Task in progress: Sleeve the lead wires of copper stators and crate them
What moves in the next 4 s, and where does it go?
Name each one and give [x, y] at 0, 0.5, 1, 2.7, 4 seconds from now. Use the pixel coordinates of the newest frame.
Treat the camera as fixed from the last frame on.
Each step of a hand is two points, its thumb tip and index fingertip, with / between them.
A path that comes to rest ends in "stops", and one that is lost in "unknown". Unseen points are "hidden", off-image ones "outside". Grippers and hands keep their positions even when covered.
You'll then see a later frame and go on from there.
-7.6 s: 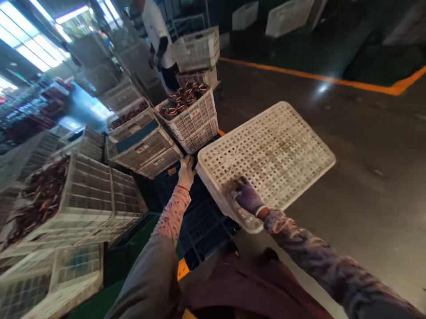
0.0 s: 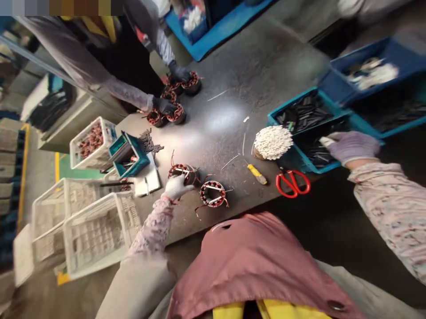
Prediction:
copper-wound stator: [182, 176] [188, 181] [191, 179] [189, 181] [192, 178]
left hand: [192, 186]/[187, 179] [198, 191]/[192, 186] [202, 187]/[196, 182] [199, 190]/[194, 182] [201, 185]/[198, 180]

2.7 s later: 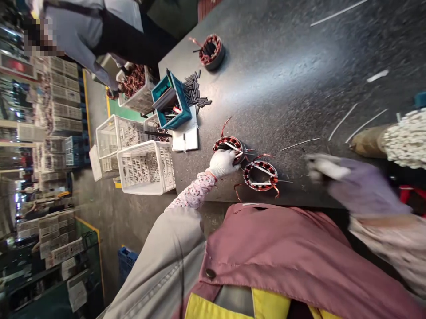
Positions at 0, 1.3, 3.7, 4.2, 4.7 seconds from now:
copper-wound stator: [229, 151] [232, 148] [233, 150] [208, 124] [215, 107]
left hand: [239, 164]/[235, 153] [245, 159]/[240, 152] [245, 161]/[244, 154] [216, 127]/[221, 128] [223, 113]/[222, 112]

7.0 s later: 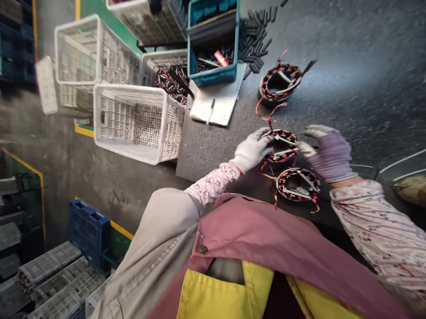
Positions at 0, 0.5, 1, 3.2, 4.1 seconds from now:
copper-wound stator: [280, 146] [273, 148] [274, 148] [269, 146] [267, 144]
left hand: [271, 147]/[275, 138] [285, 146]/[275, 152] [277, 149]/[273, 152] [284, 159]/[283, 156] [286, 179]/[281, 176]
right hand: [290, 145]/[292, 139] [280, 156]/[279, 148] [279, 155]/[278, 152] [335, 175]/[326, 168] [310, 181]/[309, 178]

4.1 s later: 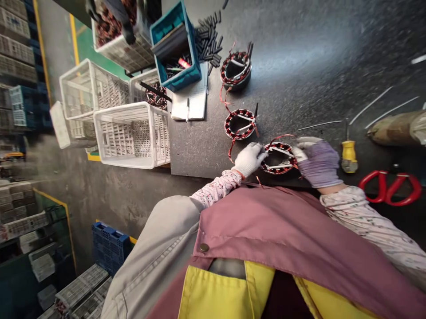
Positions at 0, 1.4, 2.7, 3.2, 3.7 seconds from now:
copper-wound stator: [279, 158] [278, 157] [272, 155] [275, 154] [267, 148]
left hand: [267, 154]/[263, 153] [263, 145]/[254, 149] [274, 173]/[271, 175] [270, 152]/[269, 152] [270, 148]/[266, 148]
right hand: [286, 149]/[286, 148] [271, 163]/[267, 158] [270, 170]/[268, 165] [319, 153]/[304, 149] [294, 120]/[282, 118]

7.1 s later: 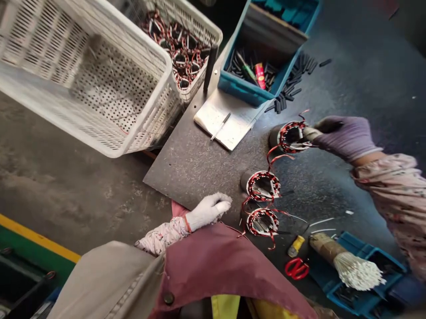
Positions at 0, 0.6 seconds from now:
left hand: [231, 205]/[230, 203] [224, 197]/[224, 198]
right hand: [301, 133]/[313, 135] [296, 141]/[304, 138]

